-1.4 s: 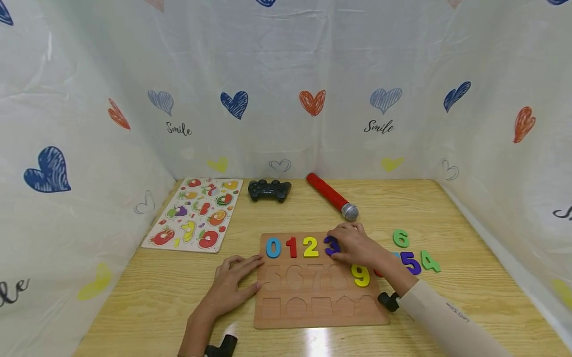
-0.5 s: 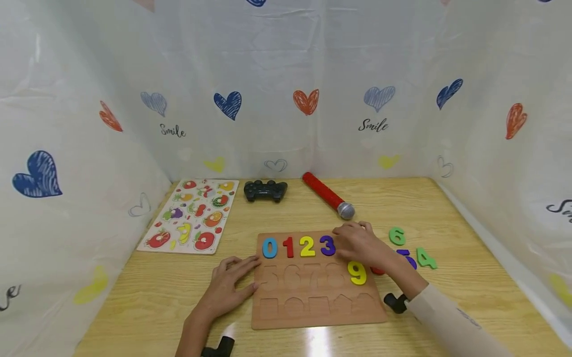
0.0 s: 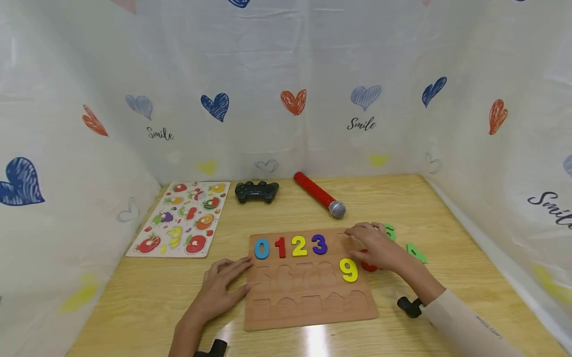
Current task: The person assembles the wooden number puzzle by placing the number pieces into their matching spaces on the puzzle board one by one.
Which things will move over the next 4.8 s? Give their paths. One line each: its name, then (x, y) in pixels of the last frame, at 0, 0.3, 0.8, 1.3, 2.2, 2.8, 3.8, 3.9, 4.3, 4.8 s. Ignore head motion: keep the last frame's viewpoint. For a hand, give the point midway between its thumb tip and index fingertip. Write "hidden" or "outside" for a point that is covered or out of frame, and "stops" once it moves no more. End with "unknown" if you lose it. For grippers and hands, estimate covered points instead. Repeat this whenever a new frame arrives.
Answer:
green number 4 piece: (416, 253) (416, 253) hidden hidden (418, 253) (418, 253) (414, 252) (414, 252) (410, 248) (397, 244)
right hand: (346, 246) (358, 247) (374, 250) (388, 249) (406, 254) (413, 254) (409, 253) (410, 253) (405, 248) (394, 244)

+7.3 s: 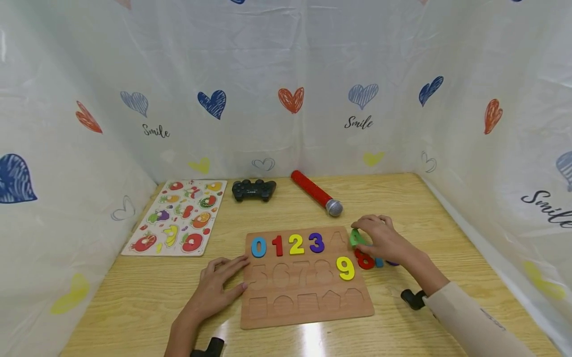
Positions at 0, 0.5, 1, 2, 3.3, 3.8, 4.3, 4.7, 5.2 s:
green number 4 piece: (357, 238) (352, 237) (345, 237) (339, 238) stops
purple number 5 piece: (393, 264) (393, 264) (393, 264) (393, 264) (393, 264) (393, 264) (393, 264) (393, 264) (399, 252)
right hand: (353, 239) (346, 238) (340, 238) (333, 239) (344, 238) (361, 244) (376, 250) (383, 250) (389, 255)

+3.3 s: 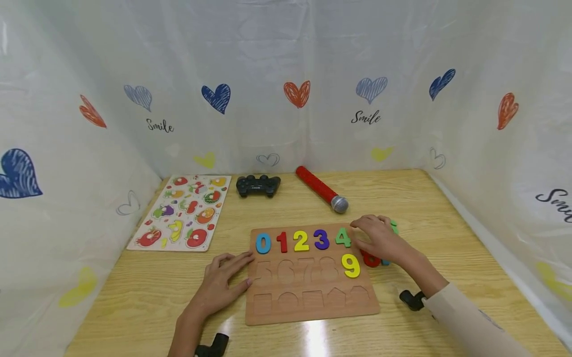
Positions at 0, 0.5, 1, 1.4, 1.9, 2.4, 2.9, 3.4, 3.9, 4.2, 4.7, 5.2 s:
purple number 5 piece: (402, 253) (402, 253) (402, 253) (402, 253) (407, 253) (407, 254) (406, 253) (407, 253) (404, 255) (399, 255) (393, 255) (386, 255)
right hand: (350, 235) (367, 243) (383, 248) (389, 249) (396, 253) (397, 255) (399, 252) (399, 254) (395, 254) (392, 254) (386, 254) (380, 254)

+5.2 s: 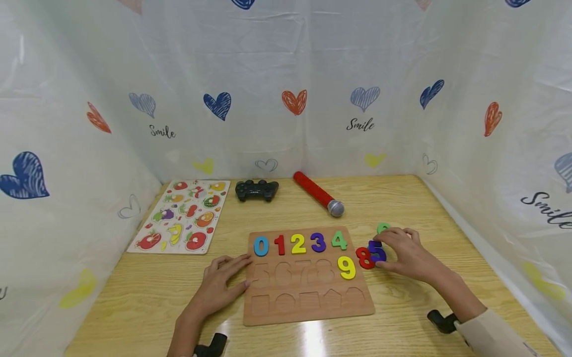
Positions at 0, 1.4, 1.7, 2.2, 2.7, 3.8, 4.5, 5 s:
purple number 5 piece: (377, 251) (356, 256) (350, 257) (342, 258) (334, 260) (315, 264) (298, 267) (287, 270)
right hand: (375, 255) (351, 260) (346, 261) (339, 263) (330, 265) (310, 268) (293, 272) (281, 274)

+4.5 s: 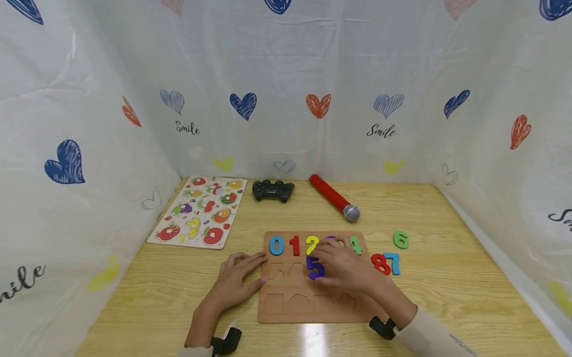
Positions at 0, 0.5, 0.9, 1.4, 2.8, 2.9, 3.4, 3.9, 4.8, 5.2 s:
purple number 5 piece: (316, 268) (304, 270) (294, 270) (285, 271) (276, 273) stops
right hand: (310, 273) (297, 274) (287, 274) (277, 273) (266, 274) (266, 275) (267, 275) (288, 270) (327, 260) (338, 257)

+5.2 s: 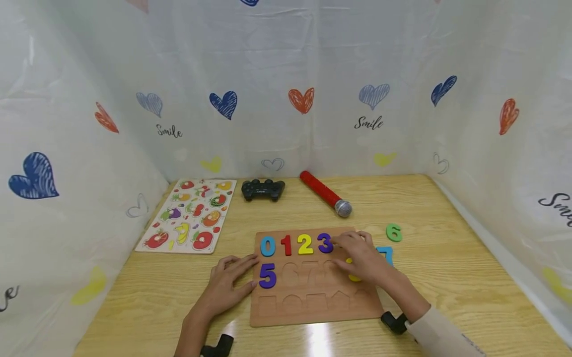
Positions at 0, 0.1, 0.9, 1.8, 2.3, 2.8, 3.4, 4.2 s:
right hand: (329, 255) (332, 254) (361, 243) (385, 233) (391, 231) (392, 233) (389, 234) (380, 239)

